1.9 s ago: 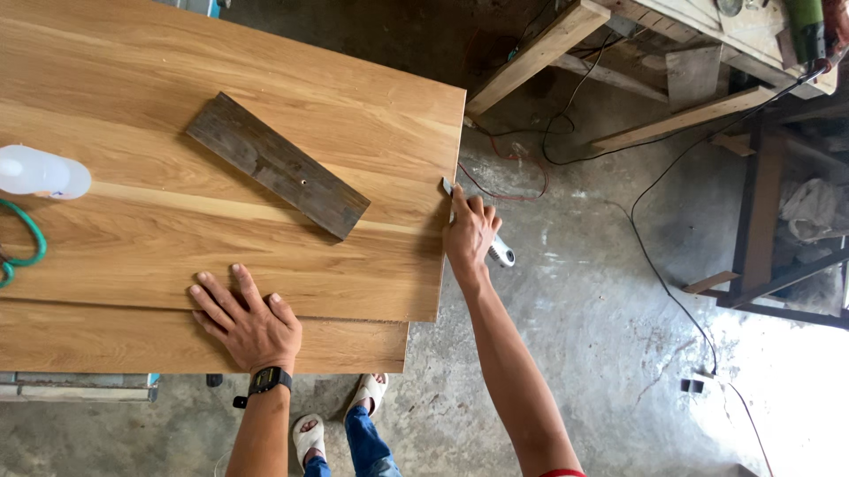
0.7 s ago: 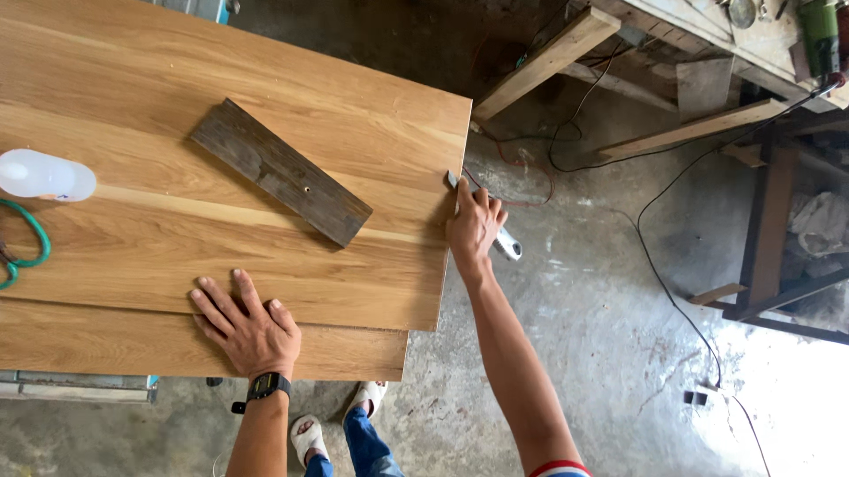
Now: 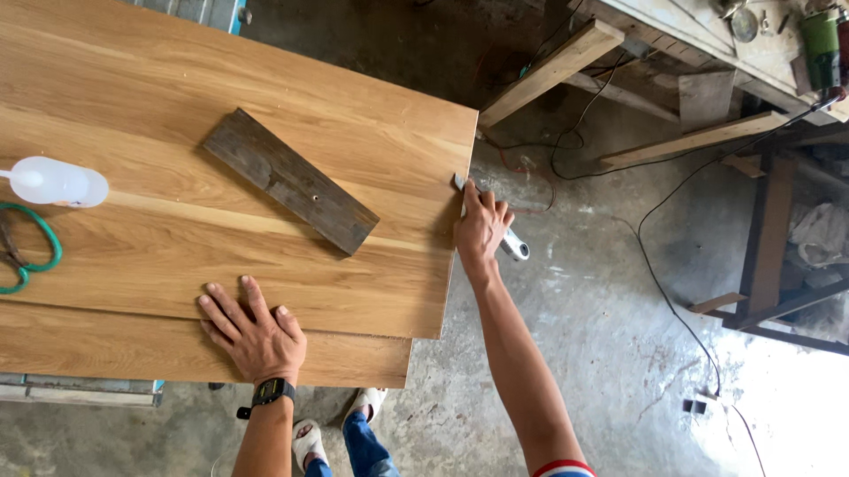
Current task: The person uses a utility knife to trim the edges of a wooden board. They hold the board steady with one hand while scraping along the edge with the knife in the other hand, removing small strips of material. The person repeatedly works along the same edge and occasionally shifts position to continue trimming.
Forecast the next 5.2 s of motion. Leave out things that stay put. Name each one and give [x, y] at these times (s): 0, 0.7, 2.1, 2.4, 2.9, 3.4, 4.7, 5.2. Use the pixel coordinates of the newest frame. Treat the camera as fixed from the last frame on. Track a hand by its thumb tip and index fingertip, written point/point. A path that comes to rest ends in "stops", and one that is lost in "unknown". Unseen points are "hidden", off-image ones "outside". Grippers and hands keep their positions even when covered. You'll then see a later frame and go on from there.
white utility knife: [491, 219] [493, 210] [497, 191] [497, 185] [500, 183] [501, 169] [507, 259] [468, 441]
left hand: [280, 308]/[245, 277] [279, 307]/[245, 277] [278, 307]/[244, 275] [277, 304]/[245, 276] [278, 303]/[245, 276] [278, 304]/[244, 275] [281, 306]/[246, 275] [424, 318]/[416, 270]
right hand: [470, 211]/[467, 184] [473, 199]/[468, 175] [475, 181]/[471, 157] [483, 178]/[474, 149] [483, 179]/[475, 147] [485, 166]/[476, 131] [505, 229]/[500, 232] [474, 413]/[465, 406]

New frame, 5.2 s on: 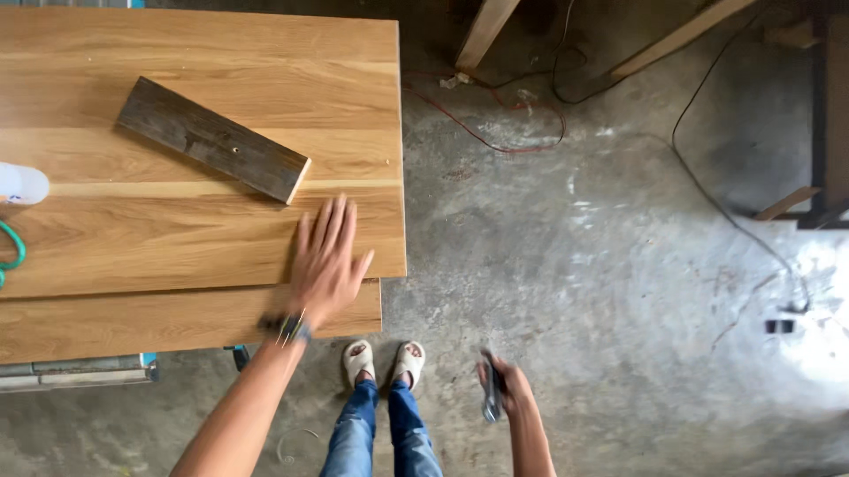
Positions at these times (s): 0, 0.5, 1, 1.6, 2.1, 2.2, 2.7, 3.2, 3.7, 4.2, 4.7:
white utility knife: [491, 386] [481, 460] [465, 367] [450, 238] [448, 229] [447, 229] [447, 227] [446, 217] [446, 217] stops
left hand: [373, 252]/[353, 203] [406, 206]/[407, 164] [421, 306]/[436, 282] [227, 266]/[188, 239] [221, 263]/[186, 239] stops
right hand: [493, 357]/[484, 351] [480, 432]/[474, 426] [470, 336]/[464, 314] [425, 235]/[409, 212] [427, 228]/[407, 203] [426, 229]/[406, 203] [433, 230]/[407, 195] [430, 221]/[407, 187] [430, 222]/[408, 187] [422, 223]/[405, 184] [421, 215]/[406, 183]

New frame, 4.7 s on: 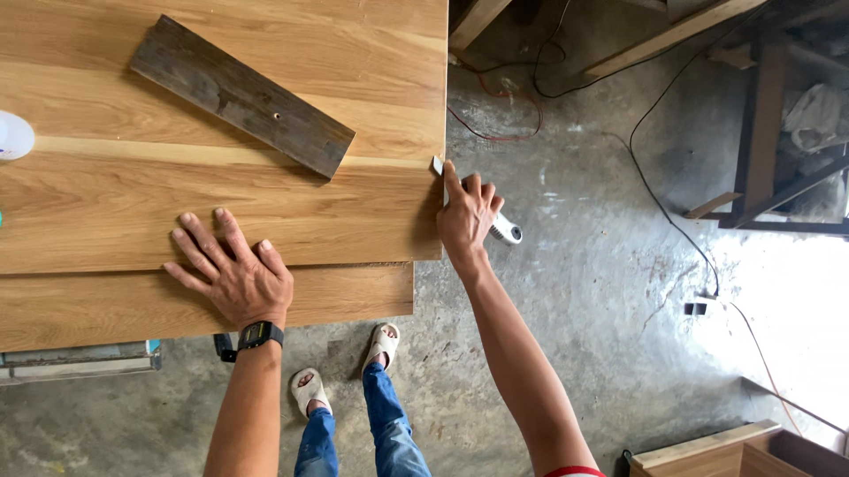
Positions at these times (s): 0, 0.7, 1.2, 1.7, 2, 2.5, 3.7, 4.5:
white utility knife: [478, 203] [477, 198] [477, 196] [477, 193] [476, 194] [476, 191] [476, 194] [476, 183]
right hand: [457, 201]/[446, 167] [455, 196]/[445, 162] [454, 194]/[445, 160] [453, 192]/[445, 156] [454, 189]/[446, 157] [452, 186]/[448, 152] [447, 194]/[448, 157] [452, 183]/[447, 144]

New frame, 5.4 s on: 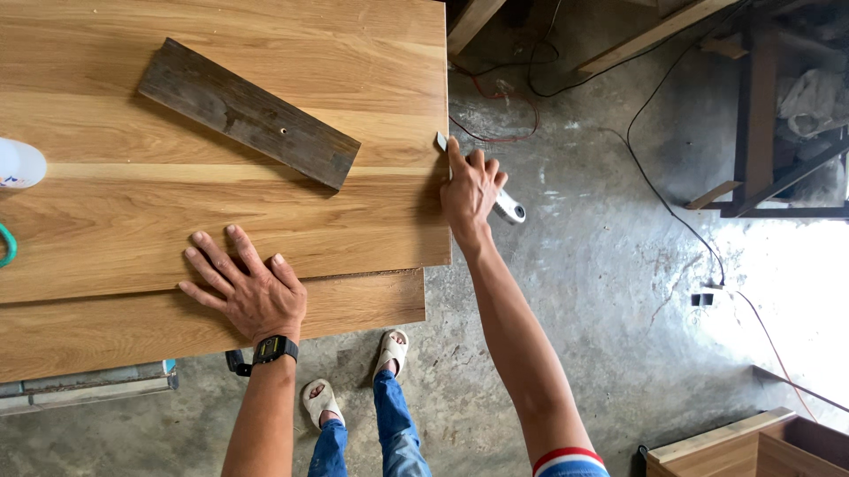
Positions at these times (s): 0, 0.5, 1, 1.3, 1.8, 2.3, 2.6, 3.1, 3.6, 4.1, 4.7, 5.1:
white utility knife: [482, 179] [482, 176] [483, 169] [480, 167] [497, 194] [478, 316] [476, 401] [490, 370] [477, 278] [479, 301] [488, 284] [487, 276]
left hand: [274, 254]/[230, 226] [274, 254]/[231, 226] [275, 252]/[231, 225] [273, 253]/[231, 225] [273, 252]/[231, 226] [300, 262]/[287, 229] [440, 199]/[438, 155] [440, 220]/[452, 188] [323, 281]/[315, 253] [252, 267]/[209, 240] stops
right hand: [451, 179]/[451, 144] [454, 176]/[450, 139] [460, 167]/[450, 133] [460, 163]/[449, 131] [509, 159]/[503, 152] [471, 297]/[460, 285] [467, 381]/[462, 376] [499, 336]/[488, 312] [465, 271]/[462, 248] [451, 287]/[449, 262] [470, 279]/[451, 255] [470, 268]/[450, 248]

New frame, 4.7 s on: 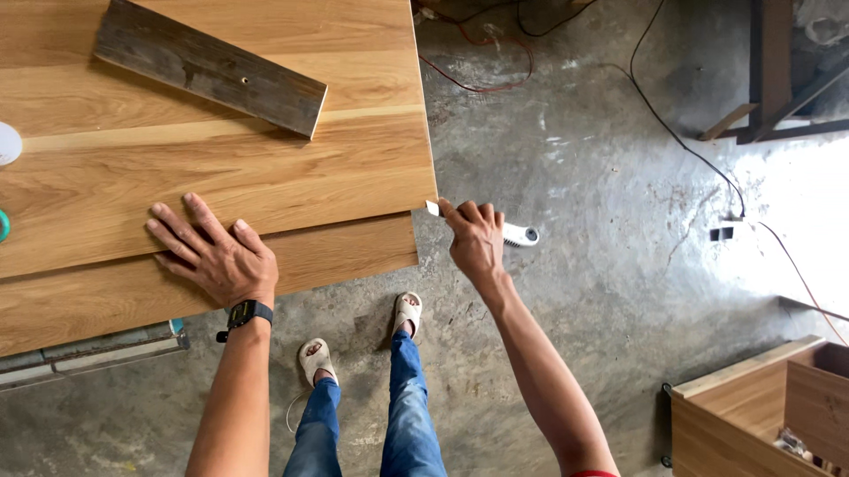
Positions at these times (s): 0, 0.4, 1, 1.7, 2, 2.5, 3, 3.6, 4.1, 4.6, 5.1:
white utility knife: [483, 225] [481, 217] [475, 194] [473, 172] [470, 170] [470, 152] [469, 147] [468, 141] [468, 130] stops
right hand: [465, 222]/[442, 200] [463, 211]/[440, 192] [452, 190]/[435, 165] [451, 171]/[432, 144] [449, 168]/[434, 141] [449, 154]/[428, 125] [448, 145]/[429, 119] [448, 140]/[428, 114] [446, 132]/[427, 103] stops

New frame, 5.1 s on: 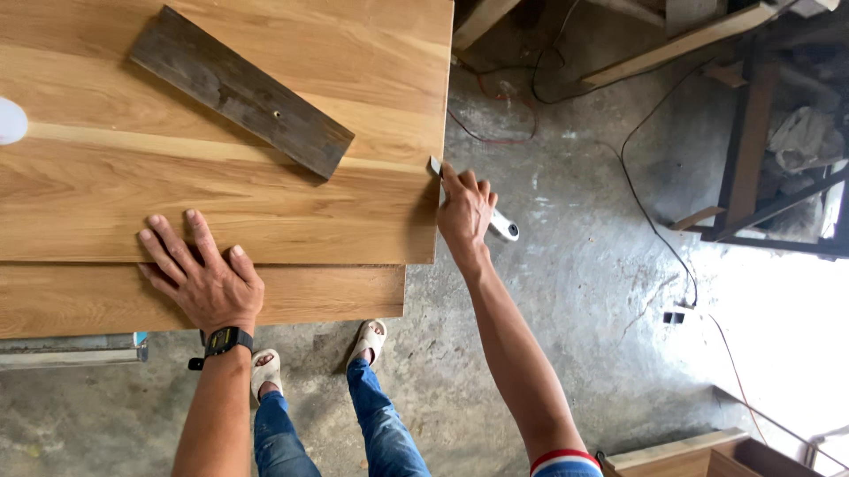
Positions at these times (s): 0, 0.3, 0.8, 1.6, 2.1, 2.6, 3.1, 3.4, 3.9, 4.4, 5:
white utility knife: [475, 200] [476, 197] [476, 189] [476, 183] [477, 169] [478, 171] [478, 150] [482, 137] [481, 137] [482, 114] [483, 109]
right hand: [457, 196]/[445, 165] [457, 194]/[445, 161] [458, 184]/[447, 155] [452, 168]/[445, 147] [453, 152]/[447, 132] [452, 151]/[447, 133] [454, 132]/[447, 113] [458, 124]/[448, 104] [457, 123]/[448, 101] [461, 101]/[451, 78] [468, 97]/[450, 79]

